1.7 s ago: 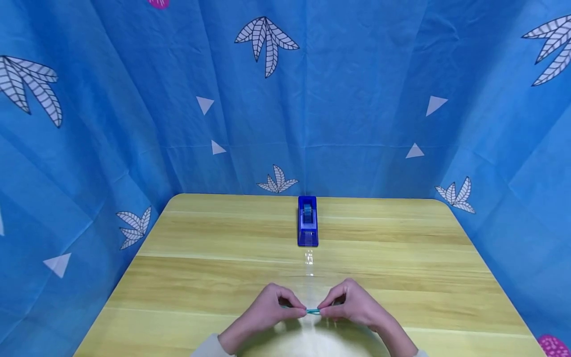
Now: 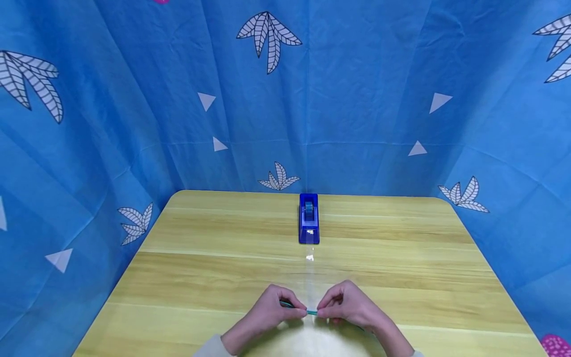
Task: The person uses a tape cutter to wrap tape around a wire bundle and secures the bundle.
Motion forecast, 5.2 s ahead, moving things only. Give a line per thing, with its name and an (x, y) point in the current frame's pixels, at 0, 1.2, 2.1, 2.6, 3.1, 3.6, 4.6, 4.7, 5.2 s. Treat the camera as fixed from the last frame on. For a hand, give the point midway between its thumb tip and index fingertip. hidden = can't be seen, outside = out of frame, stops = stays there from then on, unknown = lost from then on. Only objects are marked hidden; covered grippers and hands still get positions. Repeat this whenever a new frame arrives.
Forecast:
green wire bundle: (313, 312) (313, 308) (313, 306) (314, 302) (315, 301) (315, 298) stops
left hand: (307, 311) (306, 306) (307, 301) (306, 303) (305, 301) (306, 296) stops
right hand: (320, 311) (319, 307) (320, 307) (320, 303) (323, 305) (322, 299) (325, 301) (325, 299) (326, 293)

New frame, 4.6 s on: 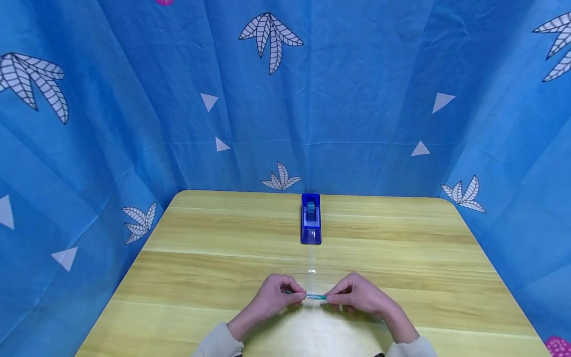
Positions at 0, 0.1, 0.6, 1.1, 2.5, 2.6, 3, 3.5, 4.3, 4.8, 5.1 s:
left hand: (306, 295) (307, 293) (307, 293) (307, 294) (307, 287) (307, 287) (306, 285) (306, 285) stops
right hand: (327, 299) (328, 298) (328, 291) (330, 294) (325, 289) (326, 289) (325, 290) (324, 286) (326, 291) (324, 287) (329, 289)

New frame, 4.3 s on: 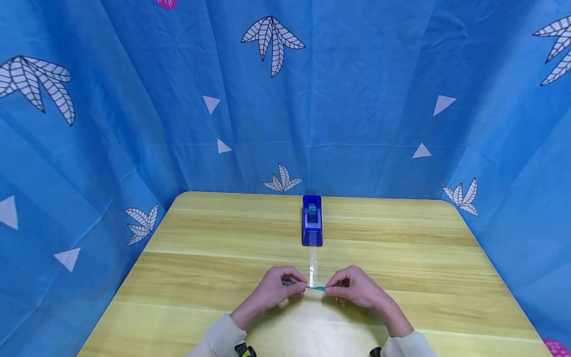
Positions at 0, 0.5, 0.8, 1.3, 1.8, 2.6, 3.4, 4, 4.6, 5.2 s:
right hand: (328, 291) (326, 287) (330, 289) (329, 288) (329, 287) (328, 285) (327, 280) stops

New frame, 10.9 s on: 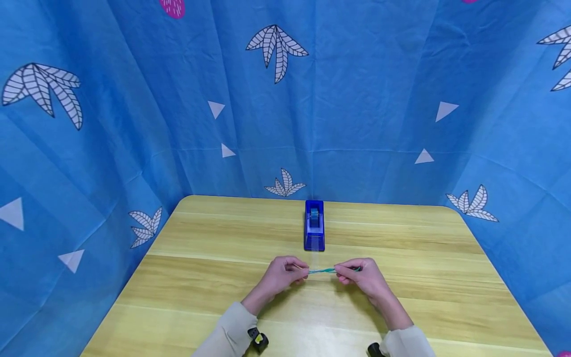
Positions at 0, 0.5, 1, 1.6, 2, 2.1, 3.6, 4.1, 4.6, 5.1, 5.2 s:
green wire bundle: (323, 271) (321, 269) (322, 268) (323, 266) (323, 265) (323, 265) (321, 263) (322, 258) stops
left hand: (310, 270) (307, 268) (306, 267) (309, 263) (309, 261) (309, 261) (308, 258) (309, 257) stops
right hand: (337, 267) (334, 265) (335, 266) (336, 266) (337, 262) (337, 258) (334, 262) (338, 256) (337, 251) (336, 256) (336, 257)

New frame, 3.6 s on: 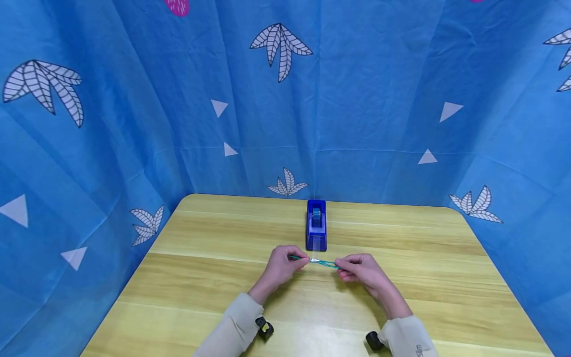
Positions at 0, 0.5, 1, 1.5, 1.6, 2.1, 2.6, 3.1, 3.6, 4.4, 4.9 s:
right hand: (337, 262) (340, 256) (339, 252) (338, 257) (338, 257) (339, 251) (336, 258) (337, 254) (336, 254) (337, 252) (337, 249)

